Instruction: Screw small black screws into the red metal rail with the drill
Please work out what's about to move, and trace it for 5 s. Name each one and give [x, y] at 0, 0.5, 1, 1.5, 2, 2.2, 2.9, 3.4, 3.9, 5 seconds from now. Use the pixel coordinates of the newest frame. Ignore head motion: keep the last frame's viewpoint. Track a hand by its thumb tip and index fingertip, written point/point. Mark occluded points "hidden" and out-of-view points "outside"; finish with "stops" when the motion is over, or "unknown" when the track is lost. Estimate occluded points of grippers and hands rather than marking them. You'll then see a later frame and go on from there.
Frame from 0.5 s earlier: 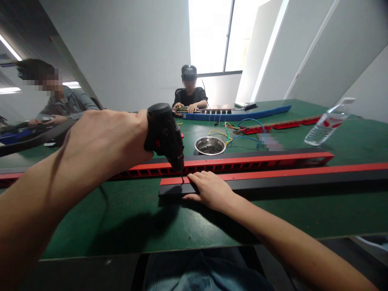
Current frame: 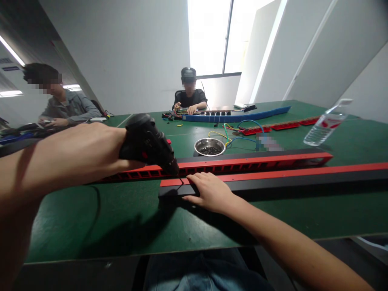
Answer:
black cordless drill: [146, 146] [128, 155] [146, 152] [165, 162] [165, 164] [163, 163] [163, 163] [164, 164] [163, 165] [167, 166]
long red and black metal rail: [285, 180] [285, 180] [285, 180] [287, 182] [256, 180] stops
small black screw: hidden hidden hidden hidden hidden hidden hidden [209, 139] [210, 143] [220, 142]
right hand: [184, 200]/[187, 181] [190, 184]/[188, 185] [230, 169]/[228, 173] [250, 171]/[252, 176] [217, 175]/[217, 177] [218, 155]/[219, 156] [212, 157]/[209, 154] [209, 149]/[209, 147] [209, 144]/[210, 148] [220, 142]/[217, 144]

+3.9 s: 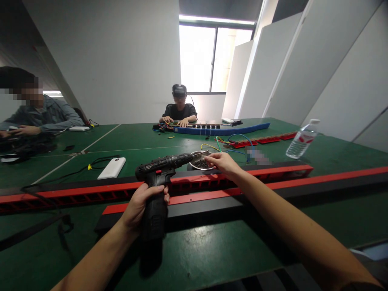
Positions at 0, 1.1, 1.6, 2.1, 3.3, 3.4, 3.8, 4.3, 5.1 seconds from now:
black cordless drill: [157, 182] [161, 183] [161, 183] [161, 183] [161, 184] [161, 185] [161, 184] [136, 170] hidden
small black screw: [205, 157] [214, 155] [215, 156] [214, 156] [214, 157] [214, 157] [214, 157] [206, 165] hidden
left hand: [167, 187]/[166, 189] [170, 190]/[170, 191] [171, 190]/[170, 193] [171, 190]/[171, 192] [170, 190]/[169, 193] [170, 191]/[170, 193] [171, 192]/[170, 193] [148, 191]/[144, 178] unknown
right hand: [204, 157]/[205, 162] [215, 155]/[212, 157] [215, 157]/[214, 156] [215, 157]/[215, 157] [215, 157]/[216, 159] [214, 157]/[215, 160] [214, 157]/[217, 162] [207, 167]/[208, 169] [195, 216]/[189, 191]

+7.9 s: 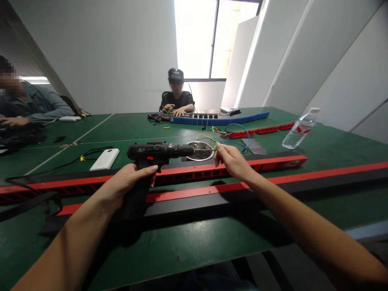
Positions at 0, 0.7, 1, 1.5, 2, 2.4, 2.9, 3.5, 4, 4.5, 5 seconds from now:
black cordless drill: [147, 164] [151, 170] stops
small black screw: hidden hidden hidden hidden hidden hidden hidden [214, 143] [214, 149] stops
left hand: [160, 168]/[153, 181] [163, 174]/[161, 176] [163, 173]/[161, 176] [163, 175]/[161, 175] [164, 174]/[162, 177] [165, 175]/[163, 178] [166, 173]/[164, 177] [162, 172]/[162, 176] [163, 172]/[161, 174] [163, 172]/[162, 174] [162, 173]/[162, 178]
right hand: [216, 144]/[218, 161] [225, 176]/[225, 181] unknown

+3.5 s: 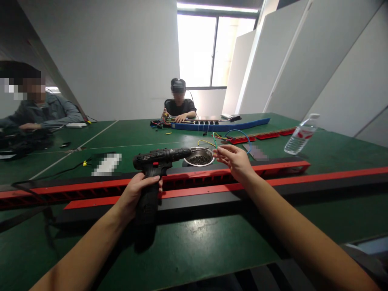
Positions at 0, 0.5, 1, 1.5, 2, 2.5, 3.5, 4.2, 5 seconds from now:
small black screw: [215, 149] [215, 154] stops
right hand: [217, 149]/[219, 149] [217, 156]/[217, 154] stops

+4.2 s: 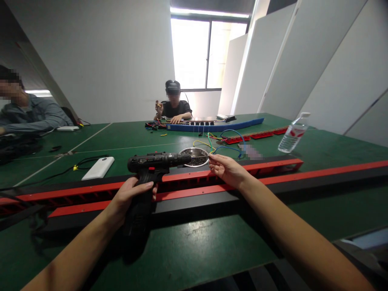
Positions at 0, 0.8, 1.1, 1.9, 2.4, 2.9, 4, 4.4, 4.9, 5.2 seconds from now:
black cordless drill: [147, 179] [147, 178] [148, 178] [148, 177] [145, 159] [162, 150] [190, 136] [188, 137] [173, 137] [154, 137]
long red and black metal rail: [212, 197] [212, 197] [212, 197] [212, 197] [212, 197] [212, 197] [212, 197] [212, 197] [212, 197] [202, 200]
small black screw: [209, 156] [209, 156] [209, 156] [209, 157] [202, 192] [202, 194] [200, 196] [200, 197] [200, 196] hidden
left hand: [156, 183]/[155, 184] [155, 183]/[155, 186] [156, 184]/[155, 185] [158, 183]/[155, 184] [147, 177]/[154, 158] [160, 168]/[175, 151] [189, 132]/[182, 123] [191, 129]/[181, 124] [177, 144]/[157, 117] [165, 152]/[142, 125]
right hand: [210, 156]/[211, 156] [211, 157]/[212, 157] [210, 157]/[212, 157] [210, 156]/[213, 159] [207, 205]/[202, 192] [208, 206]/[201, 192] [271, 193]/[273, 178] [269, 193]/[272, 178] [258, 197]/[265, 180] [236, 203]/[246, 183]

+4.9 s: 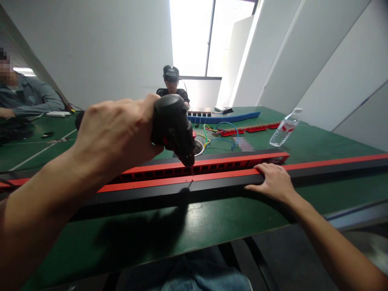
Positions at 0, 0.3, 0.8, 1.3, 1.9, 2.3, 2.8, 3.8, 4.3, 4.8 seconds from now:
black cordless drill: [169, 128] [151, 127] [139, 155] [138, 155] [139, 155] [128, 151] [113, 146] [144, 143] [152, 142] [153, 142]
long red and black metal rail: [202, 185] [195, 186] [179, 189] [171, 189] stops
left hand: [173, 135]/[154, 108] [161, 142]/[139, 114] [149, 162]/[130, 153] [150, 165]/[130, 152] [150, 165]/[132, 155] [143, 159]/[121, 148] [132, 156]/[116, 144] unknown
right hand: [245, 185]/[254, 171] [225, 190]/[236, 173] [204, 196]/[214, 179] [206, 196]/[214, 177] [203, 169]/[202, 173] [192, 151]/[196, 159] [193, 144]/[195, 146] [255, 173]/[258, 174] [255, 173]/[257, 172] [265, 177]/[263, 168]

